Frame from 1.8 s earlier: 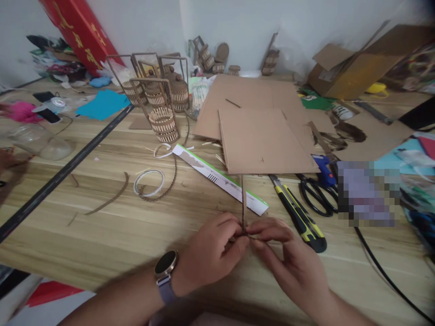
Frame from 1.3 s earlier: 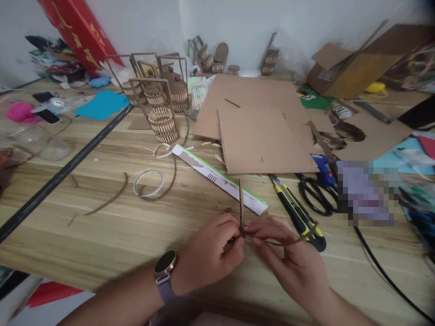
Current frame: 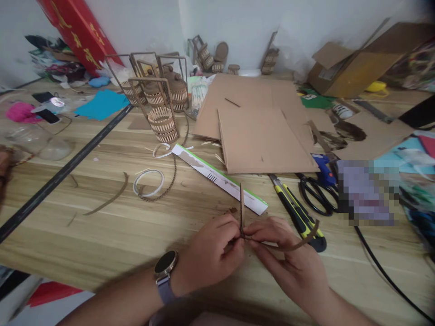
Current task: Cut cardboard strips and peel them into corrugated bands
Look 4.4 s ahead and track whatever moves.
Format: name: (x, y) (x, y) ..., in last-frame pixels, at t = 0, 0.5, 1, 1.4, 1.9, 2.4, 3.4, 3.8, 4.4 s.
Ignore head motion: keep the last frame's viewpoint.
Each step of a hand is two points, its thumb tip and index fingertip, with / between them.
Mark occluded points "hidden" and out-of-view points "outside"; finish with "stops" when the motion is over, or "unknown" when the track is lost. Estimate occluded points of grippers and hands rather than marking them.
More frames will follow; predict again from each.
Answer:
thin brown paper liner strip: (294, 247) (302, 234) (299, 239) (301, 244) (307, 230) (301, 241) (317, 240) (314, 246) (324, 234)

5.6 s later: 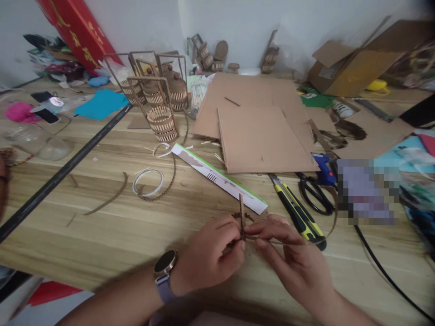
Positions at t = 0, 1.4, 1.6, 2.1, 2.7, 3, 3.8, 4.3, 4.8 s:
thin brown paper liner strip: (326, 235) (310, 231) (317, 231) (320, 218) (308, 236) (309, 235) (324, 233) (325, 235) (334, 226)
left hand: (241, 241)/(236, 255) (240, 238)/(239, 252) (241, 240)/(236, 255) (240, 242)/(236, 256) (239, 235)/(238, 249) (237, 238)/(236, 252) (241, 235)/(242, 248) (238, 238)/(238, 253) (245, 240)/(240, 251)
right hand: (256, 237)/(256, 240) (248, 242)/(247, 243) (251, 241)/(250, 244) (257, 239)/(256, 241) (253, 242)/(251, 243) (253, 239)/(253, 243) (255, 239)/(253, 243) (255, 238)/(254, 243) (256, 239)/(256, 241)

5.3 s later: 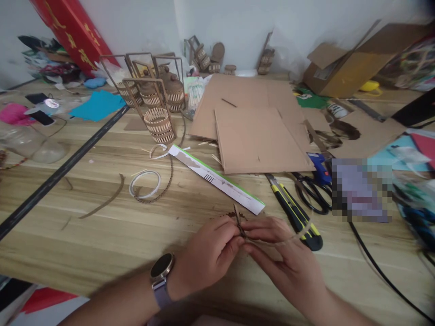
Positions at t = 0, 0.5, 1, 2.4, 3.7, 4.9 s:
thin brown paper liner strip: (309, 222) (306, 204) (309, 222) (313, 218) (311, 226) (315, 218)
left hand: (241, 236)/(241, 250) (245, 244)/(240, 258) (248, 243)/(237, 253) (238, 238)/(236, 250) (238, 235)/(237, 249) (236, 238)/(234, 254)
right hand: (247, 243)/(247, 239) (254, 237)/(251, 239) (253, 243)/(250, 245) (252, 243)/(249, 245) (249, 243)/(248, 242) (252, 240)/(251, 247)

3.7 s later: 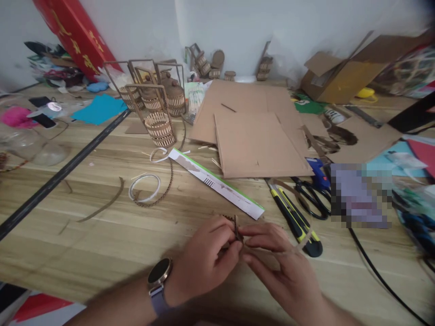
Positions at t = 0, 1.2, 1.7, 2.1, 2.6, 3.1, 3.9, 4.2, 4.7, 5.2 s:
corrugated cardboard band: (237, 232) (237, 236) (237, 238) (235, 232) (238, 234) (236, 236) (235, 236) (236, 236) (239, 239) (226, 228)
thin brown paper liner strip: (309, 231) (313, 223) (308, 225) (304, 229) (312, 221) (305, 229) (311, 228) (309, 234) (308, 226) (262, 217)
left hand: (236, 240)/(236, 254) (235, 243)/(233, 260) (240, 248)/(233, 259) (235, 245)/(233, 259) (234, 246)/(232, 262) (236, 245)/(234, 258) (237, 246)/(233, 255) (234, 244)/(234, 257) (239, 247)/(236, 260) (257, 270)/(243, 260)
right hand: (247, 248)/(247, 247) (251, 245)/(250, 252) (255, 247)/(253, 252) (249, 248)/(247, 253) (254, 246)/(253, 252) (249, 249)/(248, 251) (253, 248)/(251, 252) (255, 250)/(253, 254) (272, 229)/(273, 239) (254, 251)/(248, 254)

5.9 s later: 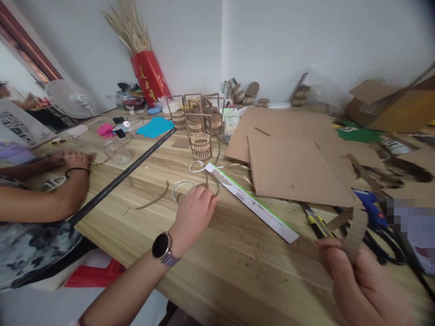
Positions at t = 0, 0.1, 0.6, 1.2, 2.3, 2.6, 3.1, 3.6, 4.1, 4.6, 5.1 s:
corrugated cardboard band: (208, 181) (205, 184) (206, 185) (187, 199) stops
thin brown paper liner strip: (357, 225) (348, 220) (382, 200) outside outside stops
wide cardboard strip with white printed side: (250, 202) (250, 202) (250, 202) (250, 202) (248, 203) (254, 187) (246, 207) (280, 82) (255, 176) (287, 205) (276, 204)
yellow and black utility knife: (319, 226) (319, 226) (319, 226) (319, 226) (339, 253) (350, 264) (361, 277) (363, 259) (363, 259) (363, 259) (380, 278)
square brown cardboard sheet: (294, 169) (294, 169) (294, 169) (294, 169) (294, 169) (295, 168) (291, 186) (270, 186) stops
left hand: (215, 200)/(210, 203) (211, 199)/(206, 197) (213, 202)/(211, 197) (230, 217)/(232, 215) (254, 188)/(253, 189) (260, 186)/(252, 193) (250, 204)/(233, 207) (269, 118)/(268, 136) (266, 158)/(272, 171) (236, 180)/(231, 174) (231, 190)/(225, 187)
right hand: (329, 251)/(318, 247) (321, 250)/(312, 246) (383, 242)/(356, 228) (379, 205)/(387, 206) (325, 248)/(329, 240) (338, 262)/(334, 249) (359, 281)/(347, 258) (324, 237)/(316, 210) (316, 222)/(297, 210) (338, 219)/(319, 217) (348, 264)/(360, 267)

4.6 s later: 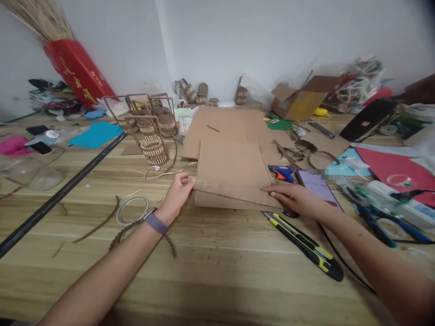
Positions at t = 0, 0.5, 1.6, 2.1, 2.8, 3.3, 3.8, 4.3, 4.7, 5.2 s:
wide cardboard strip with white printed side: (235, 191) (226, 193) (215, 203) (220, 207) (230, 210) (230, 209) (223, 212) stops
yellow and black utility knife: (304, 244) (292, 232) hidden hidden (329, 263) (329, 263) hidden hidden hidden hidden
left hand: (193, 178)/(189, 174) (187, 189)/(183, 187) (150, 224)/(149, 224) (189, 217)/(191, 217) (189, 215)/(196, 218) (189, 217)/(196, 218) (190, 219)/(198, 219) (188, 218)/(198, 220) stops
right hand: (271, 192)/(261, 194) (280, 225)/(287, 224) (260, 205)/(252, 195) (259, 207)/(251, 197) (276, 216)/(262, 193) (285, 218)/(272, 194) (264, 210)/(250, 201) stops

